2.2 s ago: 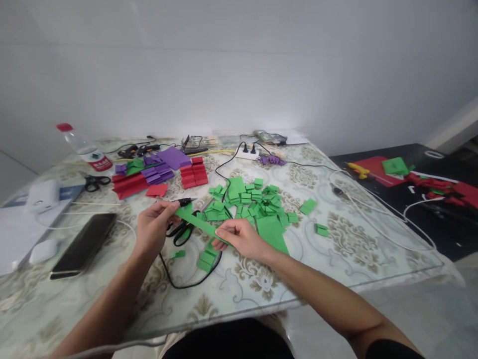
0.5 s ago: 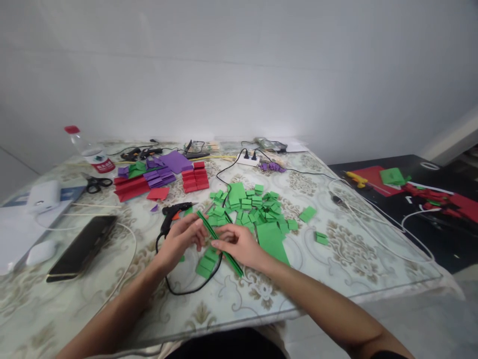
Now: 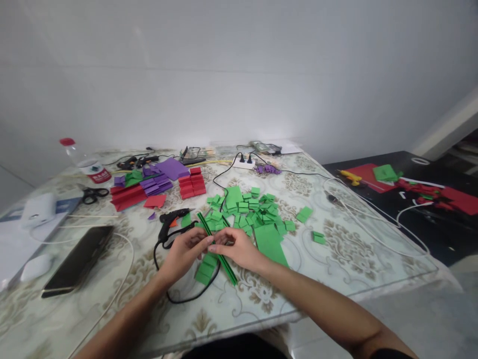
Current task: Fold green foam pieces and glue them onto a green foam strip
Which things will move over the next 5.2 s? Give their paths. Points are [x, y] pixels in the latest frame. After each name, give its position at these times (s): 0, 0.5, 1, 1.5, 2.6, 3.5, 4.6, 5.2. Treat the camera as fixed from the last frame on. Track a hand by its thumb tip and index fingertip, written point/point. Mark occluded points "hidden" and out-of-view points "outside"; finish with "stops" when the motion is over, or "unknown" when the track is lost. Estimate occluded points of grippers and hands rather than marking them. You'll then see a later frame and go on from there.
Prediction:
long green strip: [216, 245] [216, 244] [217, 245] [217, 246] [214, 252] [208, 238] [211, 242] [210, 241]
left hand: [215, 237]/[209, 244] [213, 238]/[207, 246] [213, 238]/[207, 247] [216, 241]/[208, 248] [215, 242]/[211, 243] [210, 237]/[209, 247] [207, 234]/[205, 231] [208, 235]/[203, 227]
right hand: [207, 250]/[212, 243] [208, 250]/[213, 242] [208, 249]/[213, 241] [208, 255]/[216, 242] [207, 255]/[217, 253] [207, 251]/[215, 259] [210, 245]/[213, 241] [211, 247]/[216, 236]

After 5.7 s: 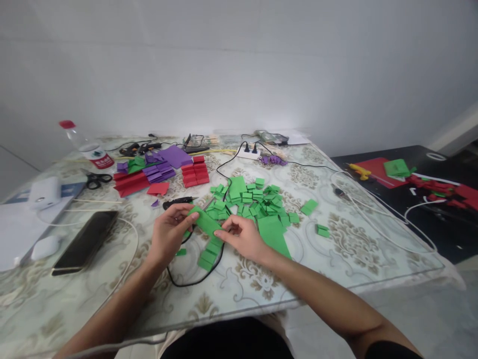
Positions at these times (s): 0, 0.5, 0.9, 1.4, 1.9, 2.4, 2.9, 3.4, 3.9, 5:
long green strip: [207, 223] [212, 217] [214, 215] [213, 215] [214, 215] [214, 214] [211, 213] [211, 214] stops
left hand: [199, 213]/[193, 208] [198, 216]/[193, 216] [201, 216]/[195, 216] [202, 216]/[196, 216] [202, 217]/[197, 216] [200, 216]/[196, 217] [197, 214]/[192, 215] [201, 215]/[195, 217] [202, 216]/[197, 217] [197, 211]/[203, 211]
right hand: [214, 233]/[222, 232] [227, 215]/[231, 208] [228, 212]/[230, 208] [227, 213]/[231, 212] [226, 212]/[231, 213] [231, 208]/[230, 214] [227, 212]/[226, 220] [223, 225]/[222, 217] [225, 217]/[234, 239] [230, 209]/[227, 210]

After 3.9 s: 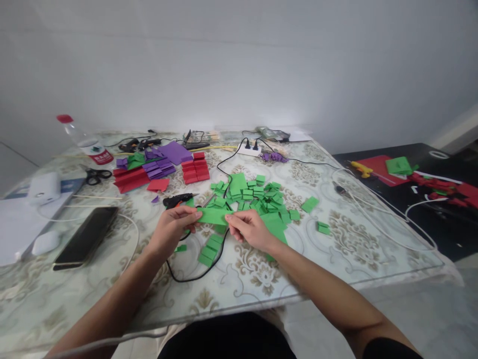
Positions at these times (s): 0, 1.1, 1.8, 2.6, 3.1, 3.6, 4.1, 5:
long green strip: [214, 216] [214, 213] [220, 222] [217, 224] [216, 224] [217, 227] [217, 229] [215, 219]
left hand: [203, 213]/[198, 214] [198, 208]/[204, 208] [204, 221]/[212, 228] [215, 229]/[214, 220] [216, 228]/[215, 218] [216, 226]/[217, 219] [215, 224]/[217, 221] [205, 215]/[204, 219]
right hand: [226, 214]/[235, 235] [231, 205]/[228, 207] [230, 216]/[223, 208] [218, 225]/[223, 218] [219, 226]/[218, 217] [220, 224]/[217, 218] [219, 226]/[217, 218] [221, 219]/[222, 215]

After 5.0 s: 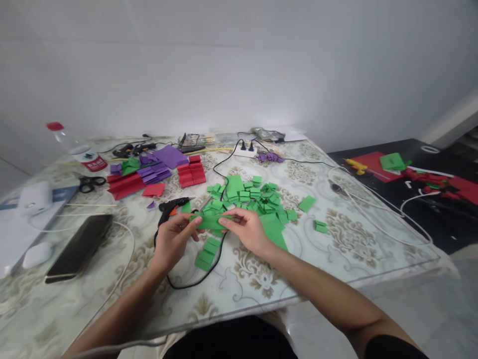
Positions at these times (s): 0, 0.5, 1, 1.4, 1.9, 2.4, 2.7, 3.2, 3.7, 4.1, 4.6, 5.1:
long green strip: [211, 222] [210, 220] [210, 220] [212, 218] [212, 219] [210, 222] [211, 221] [211, 217] [211, 219] [213, 216] [213, 214] [216, 247]
left hand: [201, 219]/[200, 223] [200, 218]/[201, 222] [198, 217]/[197, 218] [201, 222]/[196, 218] [206, 228]/[202, 223] [197, 222]/[197, 226] [199, 224]/[200, 225] [198, 219]/[196, 217] [195, 217]/[194, 219] [200, 218]/[198, 223] [200, 216]/[198, 224] [208, 225]/[205, 231]
right hand: [217, 223]/[219, 218] [220, 219]/[221, 216] [221, 216]/[221, 214] [222, 218]/[221, 216] [222, 219]/[219, 218] [222, 220]/[218, 220] [223, 220]/[219, 219] [225, 214]/[225, 213] [225, 214]/[225, 212] [225, 211]/[227, 210] [226, 210]/[227, 211] [209, 248]/[229, 244]

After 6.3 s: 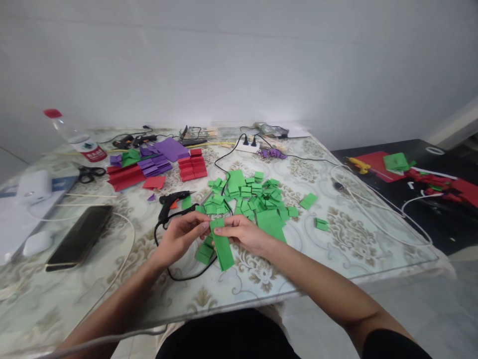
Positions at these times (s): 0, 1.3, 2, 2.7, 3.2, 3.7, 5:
left hand: [211, 224]/[212, 225] [212, 239]/[213, 229] [213, 232]/[214, 224] [211, 226]/[210, 227] [209, 225]/[212, 221] [207, 221]/[210, 220] [210, 218]/[206, 225]
right hand: [214, 234]/[214, 235] [213, 239]/[212, 245] [211, 231]/[211, 245] [211, 231]/[208, 241] [210, 236]/[206, 246] [210, 236]/[207, 246] [207, 251]/[207, 249]

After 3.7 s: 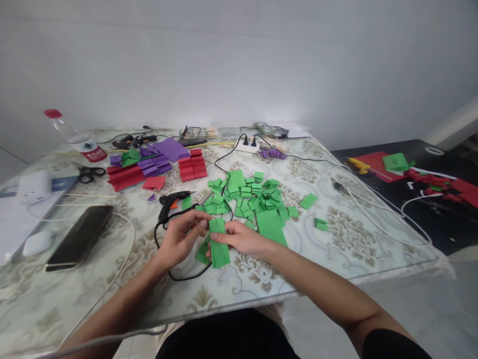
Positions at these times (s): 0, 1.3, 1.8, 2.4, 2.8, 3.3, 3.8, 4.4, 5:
long green strip: [219, 243] [215, 240] [216, 247] [214, 247] [212, 250] [210, 249] [213, 250] [217, 251] [219, 251]
left hand: [207, 221]/[211, 220] [210, 218]/[207, 225] [214, 225]/[210, 231] [212, 222]/[210, 229] [214, 227]/[211, 232] stops
right hand: [210, 236]/[207, 246] [207, 251]/[207, 249] [213, 225]/[216, 228] [214, 223]/[216, 226] [214, 229]/[216, 230] [217, 228]/[220, 228] [212, 230]/[216, 231] stops

